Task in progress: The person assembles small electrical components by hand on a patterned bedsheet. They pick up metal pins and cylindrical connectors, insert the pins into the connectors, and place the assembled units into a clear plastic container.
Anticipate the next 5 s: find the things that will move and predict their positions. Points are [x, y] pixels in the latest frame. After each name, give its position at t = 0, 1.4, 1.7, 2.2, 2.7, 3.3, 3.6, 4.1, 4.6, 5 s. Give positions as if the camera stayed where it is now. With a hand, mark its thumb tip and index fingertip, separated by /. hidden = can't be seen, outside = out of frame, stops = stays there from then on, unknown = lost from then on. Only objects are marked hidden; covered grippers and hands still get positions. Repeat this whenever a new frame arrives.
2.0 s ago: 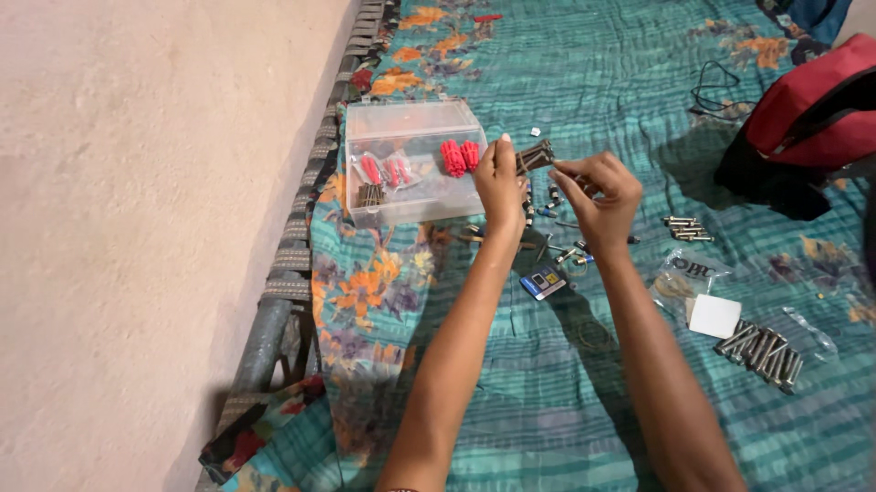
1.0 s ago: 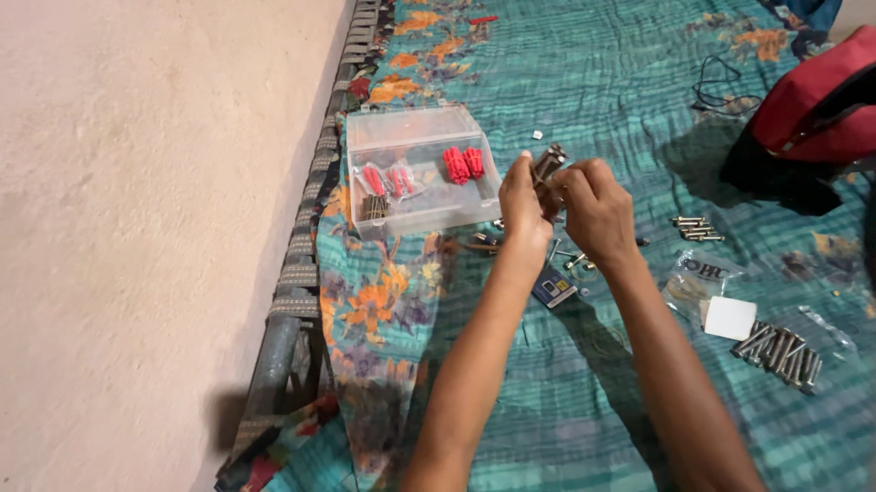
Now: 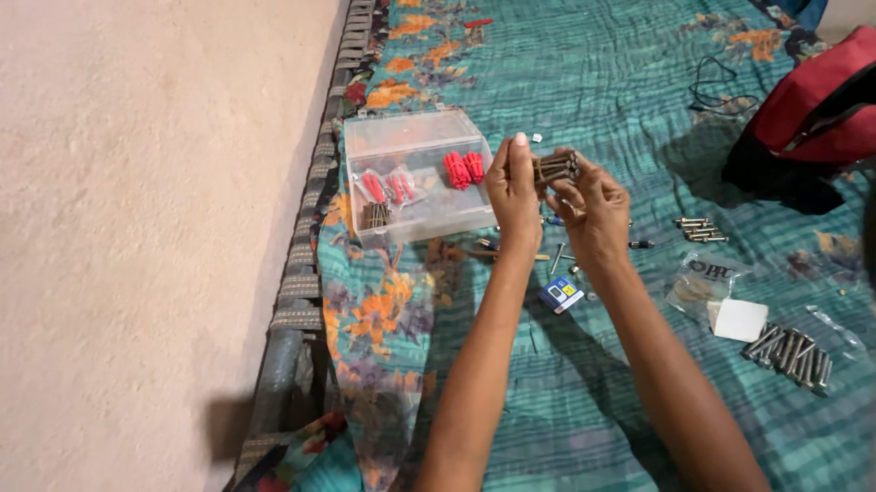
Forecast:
bundle of dark metal screws: [553, 168] [482, 160] [411, 193] [412, 205] [395, 210] stops
long silver screw: hidden [584, 234] [584, 234] [584, 234] [584, 234] [593, 232] [584, 233] [570, 235] [590, 226] [597, 206]
long silver screw: [557, 258] [557, 258] [557, 258] [557, 258] [557, 258] [557, 258] [557, 258] [557, 258] [558, 223] [583, 208]
long silver screw: [574, 258] [574, 258] [574, 258] [574, 258] [574, 258] [574, 258] [580, 255] [590, 235] [599, 216] [690, 224]
left hand: [517, 138]/[532, 163] [456, 155]/[461, 163] [387, 190]/[389, 199] [380, 181]/[384, 192] [498, 231]/[493, 222] [533, 251]/[527, 241] [513, 228]/[513, 222] [499, 221]/[499, 224] [550, 225]/[547, 218] [570, 221]/[564, 221]
right hand: [594, 169]/[567, 154] [469, 167]/[472, 174] [402, 194]/[400, 186] [417, 219]/[427, 196] [570, 190]/[563, 188] [626, 239]/[623, 236] [583, 257]/[585, 243] [583, 246]/[576, 233] [612, 221]/[613, 208] [609, 216]/[612, 202]

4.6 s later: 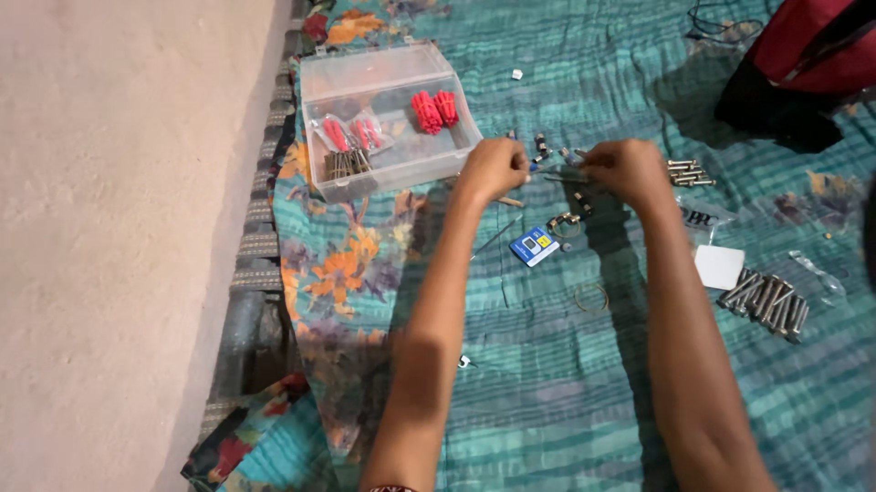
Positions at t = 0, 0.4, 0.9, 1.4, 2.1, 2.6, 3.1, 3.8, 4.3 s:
clear printed bag of rubber bands: [699, 225] [699, 225] [699, 225] [699, 225] [707, 207] [689, 214] [630, 172] [658, 193] [677, 200]
white square card: [719, 267] [719, 267] [719, 267] [719, 267] [719, 267] [718, 248] [731, 223] stops
long silver screw: [565, 178] [572, 156] [799, 189] hidden hidden hidden hidden hidden hidden
long silver screw: [527, 175] [553, 158] [722, 234] hidden hidden hidden hidden hidden hidden
long silver screw: [572, 167] [665, 174] [839, 188] hidden hidden hidden hidden hidden hidden
left hand: [524, 177]/[521, 170] [545, 173]/[538, 172] [701, 249]/[714, 220] [743, 275]/[746, 261] [692, 223]/[696, 208] [648, 214]/[655, 190] [594, 177]/[600, 160] [664, 178]/[646, 184] [757, 264]/[699, 259]
right hand: [589, 172]/[592, 158] [586, 167]/[590, 151] [793, 212]/[803, 189] [779, 290]/[794, 278] [797, 275]/[812, 255] [726, 238]/[733, 219] [675, 207]/[679, 196] [671, 209]/[668, 211] [853, 248]/[849, 254]

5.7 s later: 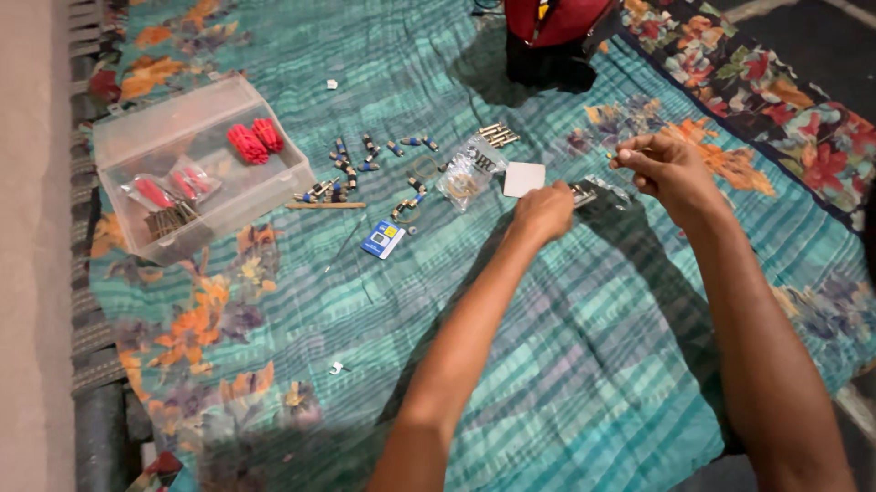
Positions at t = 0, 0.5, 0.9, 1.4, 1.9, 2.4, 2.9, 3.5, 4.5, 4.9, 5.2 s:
bundle of long silver screws: [578, 197] [539, 166] [500, 135] [380, 152] [393, 160] [403, 148] [398, 154] [383, 154] [367, 143] [371, 146] [392, 151]
thin yellow rubber band: [613, 159] [614, 171] [612, 139] hidden hidden hidden hidden hidden hidden hidden hidden
left hand: [559, 207]/[553, 196] [572, 207]/[563, 198] [507, 154]/[508, 154] [399, 175]/[403, 169] [400, 188]/[405, 168] [379, 124]/[399, 128] [373, 133]/[377, 153] [369, 133]/[367, 147] [340, 117]/[355, 143] [346, 122]/[355, 139] [370, 124]/[378, 143]
right hand: [623, 153]/[622, 151] [614, 165]/[613, 167] [611, 140]/[625, 131] [379, 159]/[370, 125] [375, 166]/[377, 154] [414, 124]/[420, 134] [398, 138]/[405, 148] [382, 135]/[391, 147] [351, 148]/[386, 142] [352, 162]/[373, 135] [366, 156]/[392, 138]

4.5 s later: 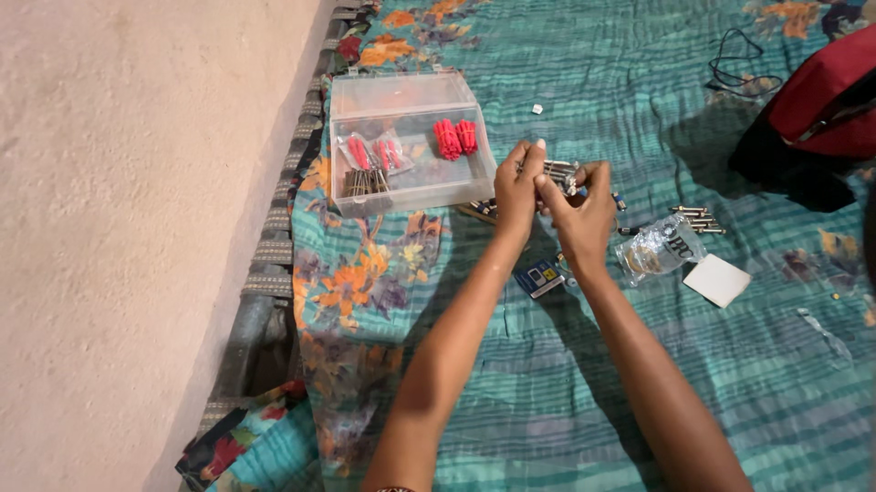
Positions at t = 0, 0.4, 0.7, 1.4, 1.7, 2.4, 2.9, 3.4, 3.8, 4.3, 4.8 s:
bundle of long silver screws: [554, 176] [555, 180] [573, 191] [487, 148] [519, 156] [575, 172] [587, 184] [586, 183] [572, 176] [450, 153] [412, 171]
thin yellow rubber band: hidden hidden hidden hidden [578, 175] [588, 150] hidden hidden hidden hidden hidden
left hand: [538, 144]/[540, 171] [539, 150]/[540, 167] [560, 158]/[559, 177] [476, 135]/[490, 143] [499, 110]/[514, 135] [562, 137]/[555, 136] [566, 139]/[570, 159] [576, 170]/[575, 171] [565, 167]/[569, 163] [390, 153]/[386, 154] [380, 152]/[378, 153]
right hand: [540, 176]/[574, 181] [534, 189]/[563, 170] [548, 187]/[579, 178] [560, 233]/[536, 244] [568, 184]/[571, 134] [572, 156]/[574, 136] [624, 150]/[611, 163] [613, 156]/[596, 178] [591, 153]/[594, 172] [436, 151]/[452, 143] [422, 185]/[422, 174]

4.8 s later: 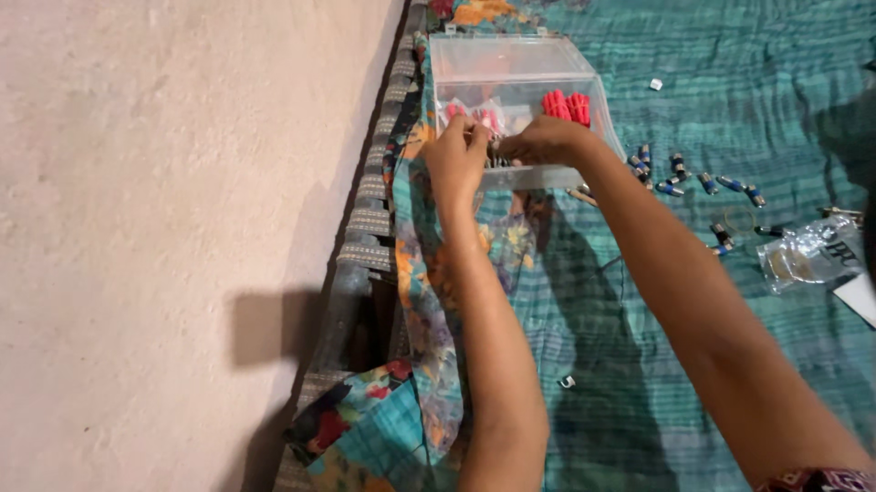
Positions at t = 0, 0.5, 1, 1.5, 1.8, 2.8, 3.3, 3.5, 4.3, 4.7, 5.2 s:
bunch of cylindrical coaxial connectors: hidden [607, 195] [607, 195] [617, 189] [626, 188] [654, 187] [660, 198] [662, 195] stops
left hand: [482, 126]/[477, 127] [591, 187]/[599, 181] [592, 172]/[590, 172] [590, 175]/[603, 164] [619, 194]/[623, 176] [638, 199]/[633, 180] [641, 212]/[638, 191] [641, 210]/[646, 191] [647, 205]/[651, 187] stops
right hand: [509, 162]/[508, 150] [666, 173]/[658, 165] [613, 206]/[613, 194] [614, 208]/[622, 195] [698, 186]/[702, 181] [660, 204]/[663, 191] [665, 218]/[655, 191] [662, 214]/[659, 190] [668, 210]/[667, 187] [665, 209]/[668, 187] [659, 211]/[666, 191]

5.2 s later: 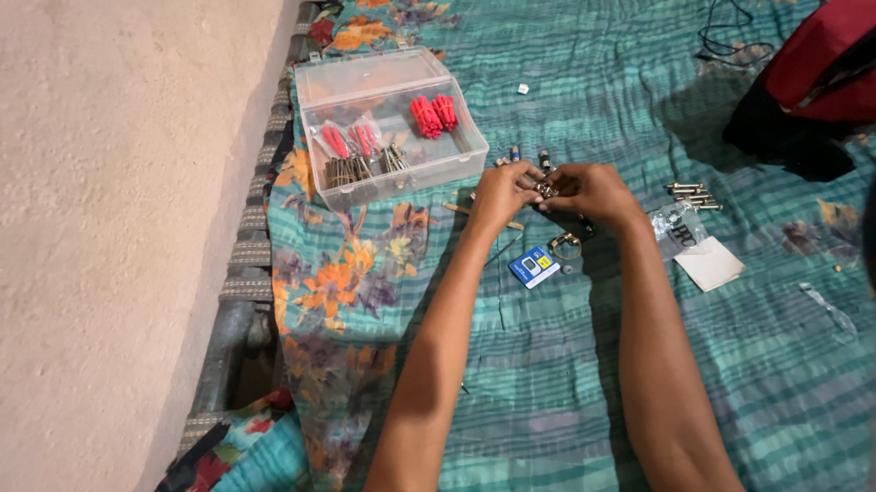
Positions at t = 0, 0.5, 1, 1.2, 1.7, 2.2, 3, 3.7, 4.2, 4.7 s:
bunch of cylindrical coaxial connectors: [546, 190] [548, 196] [614, 274] [608, 286] [608, 286] [610, 287] [608, 282] [604, 284] [614, 278] [623, 275]
black coaxial connector: hidden hidden hidden hidden [596, 281] [586, 302] stops
blue coaxial connector: hidden hidden hidden [579, 233] [579, 233] [579, 233] [579, 233] [573, 233] [589, 269] [596, 271]
left hand: [538, 197]/[539, 179] [540, 204]/[541, 191] [598, 279]/[600, 266] [592, 288]/[598, 274] [590, 292]/[596, 272] [568, 245]/[571, 233] [558, 222]/[550, 199] [588, 245]/[559, 225] [595, 284]/[597, 258] [592, 282]/[592, 262]
right hand: [546, 208]/[551, 187] [546, 210]/[552, 186] [606, 286]/[618, 265] [599, 299]/[612, 278] [596, 301]/[610, 273] [609, 314]/[609, 268] [603, 303]/[595, 274] [599, 298]/[596, 275] [606, 289]/[608, 271] [615, 282]/[614, 262]

